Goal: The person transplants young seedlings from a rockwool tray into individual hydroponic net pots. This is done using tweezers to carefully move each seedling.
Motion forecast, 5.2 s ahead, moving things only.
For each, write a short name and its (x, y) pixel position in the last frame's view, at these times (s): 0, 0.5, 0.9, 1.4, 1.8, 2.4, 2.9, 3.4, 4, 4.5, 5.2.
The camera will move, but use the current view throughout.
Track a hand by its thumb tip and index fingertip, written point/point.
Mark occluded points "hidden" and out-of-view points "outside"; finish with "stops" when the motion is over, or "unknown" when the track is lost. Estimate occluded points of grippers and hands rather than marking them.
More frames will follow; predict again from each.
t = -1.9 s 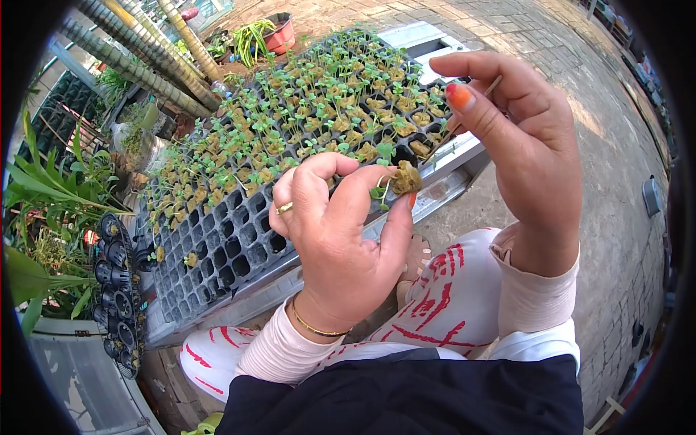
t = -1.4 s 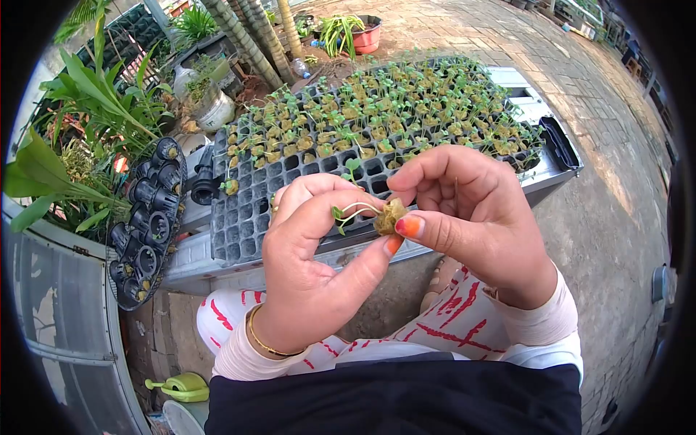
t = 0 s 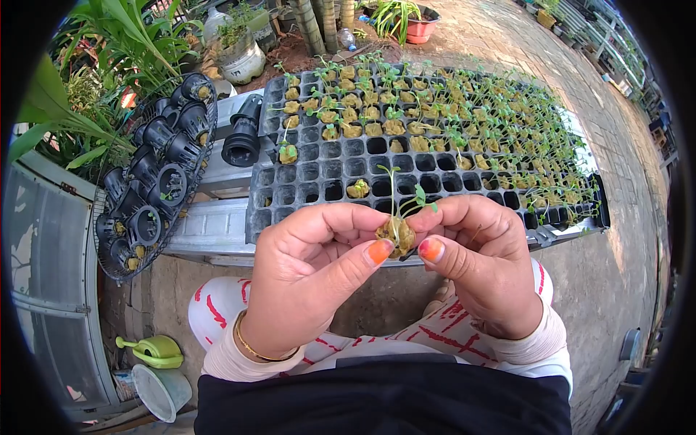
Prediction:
seedling in rockwool cube: (396, 235) (402, 240) (391, 229) (402, 236) (402, 236) (398, 240) (392, 244) (389, 244) (388, 247) (384, 244) (384, 251)
thin wooden stick: hidden hidden (454, 250) (437, 258) (447, 261) (447, 256) (446, 259) (450, 255) (442, 261) (446, 262) (470, 273)
left hand: (383, 252)/(383, 218) (394, 265)/(394, 216) (386, 255)/(377, 211) (392, 258)/(389, 212) (397, 263)/(389, 208) (405, 276)/(385, 223) (398, 266)/(384, 221) (402, 281)/(372, 224) (394, 270)/(375, 225) (395, 280)/(365, 221) (397, 286)/(367, 225)
right hand: (424, 249)/(413, 224) (430, 251)/(416, 222) (549, 322)/(485, 275) (500, 338)/(455, 284) (531, 320)/(474, 281) (544, 287)/(478, 263) (529, 274)/(471, 263) (547, 263)/(478, 262) (520, 265)/(469, 256) (556, 278)/(483, 270) (531, 294)/(489, 273)

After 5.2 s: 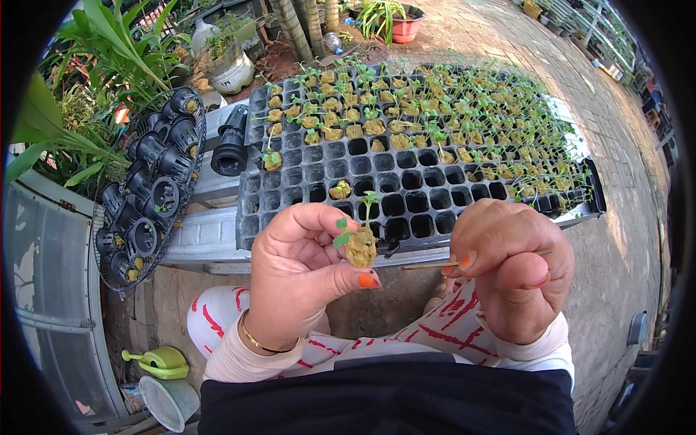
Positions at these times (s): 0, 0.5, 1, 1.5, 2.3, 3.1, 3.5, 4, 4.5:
seedling in rockwool cube: (360, 248) (365, 249) (364, 254) (383, 249) (419, 260) (418, 255) stops
thin wooden stick: (439, 265) (451, 269) (456, 280) (471, 249) (509, 250) (473, 270) (471, 268) (479, 266) (478, 267)
left hand: (375, 282)/(341, 224) (379, 286)/(340, 224) (354, 279)/(355, 228) (356, 265)/(393, 224) (405, 279)/(422, 242) (398, 266)/(424, 233) stops
right hand: (505, 284)/(462, 265) (528, 282)/(481, 267) (536, 290)/(489, 272) (532, 241)/(501, 240) (600, 257)/(540, 249) (521, 335)/(498, 280) (509, 337)/(494, 279) (547, 284)/(506, 264) (541, 288)/(506, 263)

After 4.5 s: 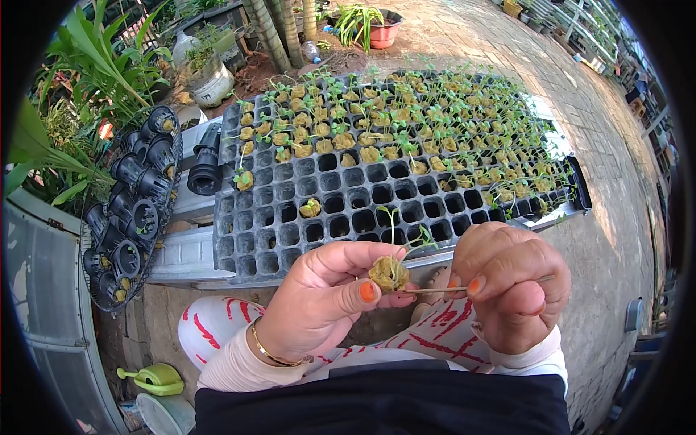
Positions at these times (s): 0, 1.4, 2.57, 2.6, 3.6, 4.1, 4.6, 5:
seedling in rockwool cube: (388, 274) (366, 262) (375, 259) (375, 259) (375, 260) (369, 255) (362, 251) (349, 247)
thin wooden stick: (445, 289) (424, 276) (425, 270) (425, 271) (422, 282) (425, 276) (433, 272) (438, 265)
left hand: (366, 287)/(395, 250) (333, 263)/(379, 235) (345, 258)/(382, 228) (344, 256)/(382, 228) (361, 275)/(388, 233) unknown
right hand: (514, 310)/(477, 283) (493, 263)/(457, 266) (483, 322)/(452, 280) (479, 325)/(451, 281) (463, 344)/(445, 294) (473, 343)/(449, 288) (511, 302)/(471, 271) (485, 319)/(461, 275)

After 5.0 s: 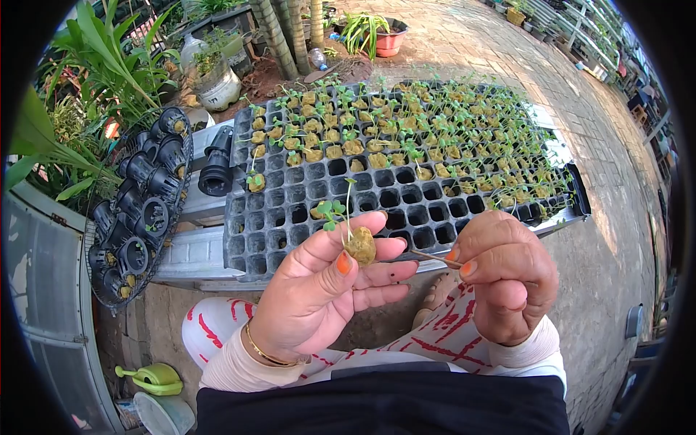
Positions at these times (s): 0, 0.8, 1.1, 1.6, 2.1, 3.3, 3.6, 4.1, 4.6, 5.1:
seedling in rockwool cube: (360, 246) (357, 257) (340, 248) (382, 275) (398, 289) (445, 242) (454, 242) (439, 232) (440, 249) (451, 260)
thin wooden stick: (444, 260) (453, 313) (455, 328) hidden hidden hidden hidden hidden hidden hidden
black plastic net pot: (221, 142) (221, 142) (221, 142) (221, 142) (221, 142) (223, 138) (214, 126) (251, 186) (338, 300) (351, 303)
left hand: (344, 258)/(375, 214) (338, 276)/(370, 219) (330, 271)/(352, 210) (375, 301)/(377, 229) (386, 318)/(375, 260) (222, 148)/(228, 122) (215, 137)/(218, 112) (261, 213)/(222, 109) (339, 331)/(349, 231) (351, 333)/(364, 234)
right hand: (488, 309)/(465, 270) (420, 276)/(406, 265) (410, 319)/(412, 310) (408, 313)/(404, 259) (403, 313)/(403, 269) (455, 265)/(449, 219) (464, 265)/(458, 219) (440, 254)/(447, 207) (433, 271)/(442, 229) (435, 286)/(434, 235)

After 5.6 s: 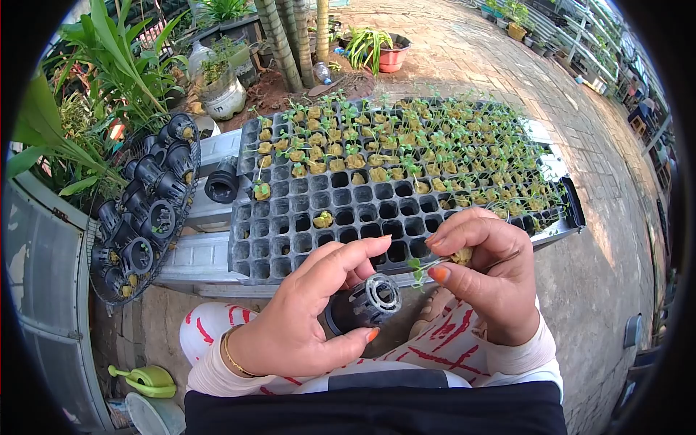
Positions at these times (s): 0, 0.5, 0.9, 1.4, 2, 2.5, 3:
seedling in rockwool cube: (459, 256) (462, 244) (477, 241) (493, 242) (489, 218) (450, 207) (463, 178)
thin wooden stick: hidden (512, 244) hidden hidden hidden hidden (518, 178)
black plastic net pot: (364, 304) (381, 288) (400, 283) (422, 276) (409, 260) (362, 257) (359, 247)
left hand: (365, 332)/(384, 240) (381, 321)/(392, 231) unknown
right hand: (435, 275)/(435, 251) (454, 275)/(443, 227) (461, 258)/(458, 231) (478, 254)/(477, 238) (469, 230)/(467, 217) (433, 217)/(429, 206) (446, 182)/(446, 174)

